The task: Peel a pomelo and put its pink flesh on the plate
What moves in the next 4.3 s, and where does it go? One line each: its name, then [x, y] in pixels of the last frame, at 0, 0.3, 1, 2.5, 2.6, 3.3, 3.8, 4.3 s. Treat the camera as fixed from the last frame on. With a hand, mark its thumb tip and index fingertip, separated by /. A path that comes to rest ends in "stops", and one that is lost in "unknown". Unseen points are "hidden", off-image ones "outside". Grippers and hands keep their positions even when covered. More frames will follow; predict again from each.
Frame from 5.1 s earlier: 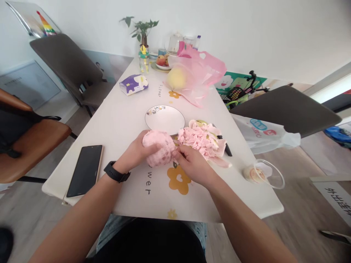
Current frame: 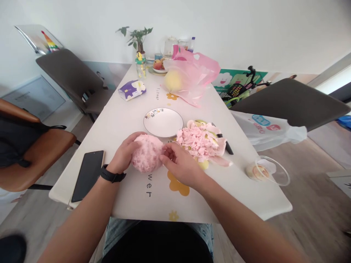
peeled pink pomelo: [148, 153] [150, 158] [151, 162] stops
left hand: [141, 143]/[146, 135] [151, 154]/[153, 140] [157, 163]/[157, 144] [159, 163]/[160, 145] stops
right hand: [162, 156]/[162, 153] [164, 161]/[161, 150] [169, 167]/[166, 168] [168, 164]/[164, 168] [169, 164]/[167, 170] [172, 169]/[172, 174] [169, 165]/[165, 163] [170, 164]/[167, 164]

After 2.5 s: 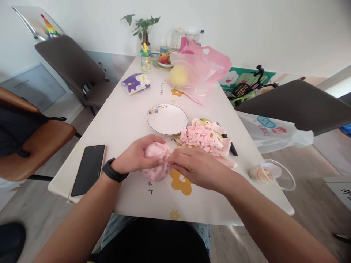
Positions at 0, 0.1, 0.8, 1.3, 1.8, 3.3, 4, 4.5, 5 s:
peeled pink pomelo: [156, 161] [157, 161] [157, 161] [156, 160] [156, 160] [156, 157] [154, 151] [151, 147] [152, 144]
left hand: [163, 162]/[165, 142] [163, 161]/[165, 142] [163, 160]/[163, 141] [162, 160]/[163, 141] [163, 159]/[163, 142] [161, 152]/[160, 139] [153, 139]/[154, 133] [147, 130]/[151, 132] [143, 126]/[147, 127]
right hand: [173, 163]/[169, 167] [174, 163]/[171, 169] [177, 168]/[176, 173] [174, 163]/[169, 161] [174, 163]/[171, 163] [173, 165]/[168, 165] [179, 159]/[175, 162] [208, 141]/[205, 145] [202, 136]/[203, 145]

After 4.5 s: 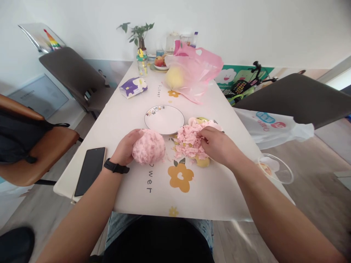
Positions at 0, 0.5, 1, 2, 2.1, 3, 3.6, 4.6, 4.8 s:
peeled pink pomelo: [149, 147] [149, 144] [150, 145] [156, 146] [157, 146] [156, 147] [184, 152] [183, 147] [181, 146]
pink pomelo half: hidden hidden hidden hidden hidden hidden [143, 147] [130, 129] [128, 128]
left hand: [143, 131]/[148, 132] [139, 127]/[144, 128] [138, 125]/[144, 131] [154, 157]/[155, 135] [154, 158]/[155, 136] [144, 151]/[151, 134] [131, 144]/[149, 134] [127, 133]/[120, 127] [147, 137]/[137, 123]
right hand: [203, 138]/[201, 143] [198, 134]/[199, 142] [156, 157]/[151, 129] [159, 154]/[155, 134] [160, 155]/[156, 135] [167, 153]/[159, 135] [194, 149]/[178, 136] [195, 144]/[191, 134] [193, 145]/[186, 132]

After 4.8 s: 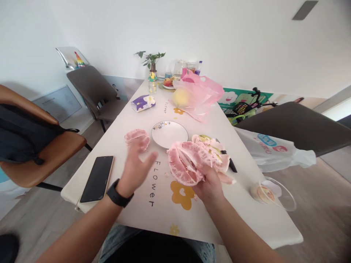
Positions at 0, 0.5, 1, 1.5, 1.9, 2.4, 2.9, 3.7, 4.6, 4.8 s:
peeled pink pomelo: [185, 162] [181, 157] [176, 160] [178, 159] [177, 163] [178, 164] [177, 165] [174, 163] [173, 159] [177, 158]
left hand: [155, 151]/[146, 137] [172, 164]/[170, 145] [166, 165]/[174, 150] [172, 166]/[173, 149] [168, 169]/[173, 152] [169, 172]/[172, 155] [166, 172]/[167, 156] [168, 167]/[168, 158] [168, 160]/[164, 159] [175, 161]/[175, 160]
right hand: [196, 162]/[190, 149] [185, 160]/[188, 169] [181, 168]/[185, 173] [181, 170]/[184, 175] [186, 168]/[179, 170] [186, 168]/[185, 176] [203, 162]/[204, 167] [181, 162]/[179, 167] [211, 154]/[206, 158] [184, 160]/[185, 148]

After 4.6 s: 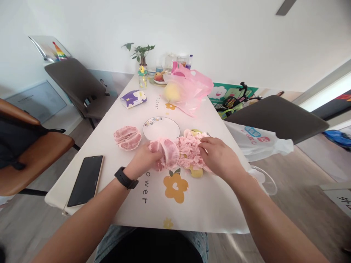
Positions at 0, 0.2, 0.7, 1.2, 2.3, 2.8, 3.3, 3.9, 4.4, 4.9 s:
peeled pink pomelo: [165, 153] [169, 153] [168, 156] [169, 160] [172, 161] [182, 160] [198, 174] [195, 169] [185, 157] [180, 150]
pink pomelo quarter: hidden hidden hidden hidden hidden [161, 155] [152, 145] [135, 156] [125, 143] [124, 143]
left hand: [159, 155]/[156, 154] [166, 156]/[167, 154] [164, 162]/[169, 151] [163, 165]/[166, 161] [165, 164]/[164, 162] [161, 158]/[160, 155] [156, 147]/[151, 149] [137, 157]/[137, 146] [126, 144]/[123, 134] [186, 163]/[185, 148]
right hand: [201, 147]/[197, 151] [175, 154]/[177, 142] [173, 159]/[174, 155] [168, 160]/[167, 154] [175, 160]/[175, 159] [180, 160]/[181, 152] [191, 175]/[198, 161] [192, 159]/[193, 156] [190, 150]/[187, 151] [190, 143]/[183, 140]

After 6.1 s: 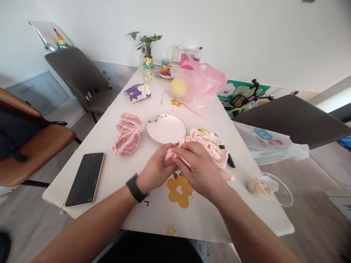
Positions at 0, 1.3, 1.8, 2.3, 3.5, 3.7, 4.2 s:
peeled pink pomelo: [173, 156] [168, 149] [169, 151] [170, 152] [168, 153] [164, 148] [165, 151]
left hand: [180, 162]/[178, 148] [171, 151]/[164, 140] [174, 153]/[165, 141] [172, 152]/[168, 142] [173, 156]/[164, 141] [170, 150]/[158, 137] [170, 152]/[170, 147]
right hand: [177, 157]/[172, 155] [218, 150]/[213, 144] [189, 153]/[190, 159] [188, 158]/[192, 165] [176, 167]/[180, 172] [183, 163]/[182, 165] [197, 156]/[195, 152]

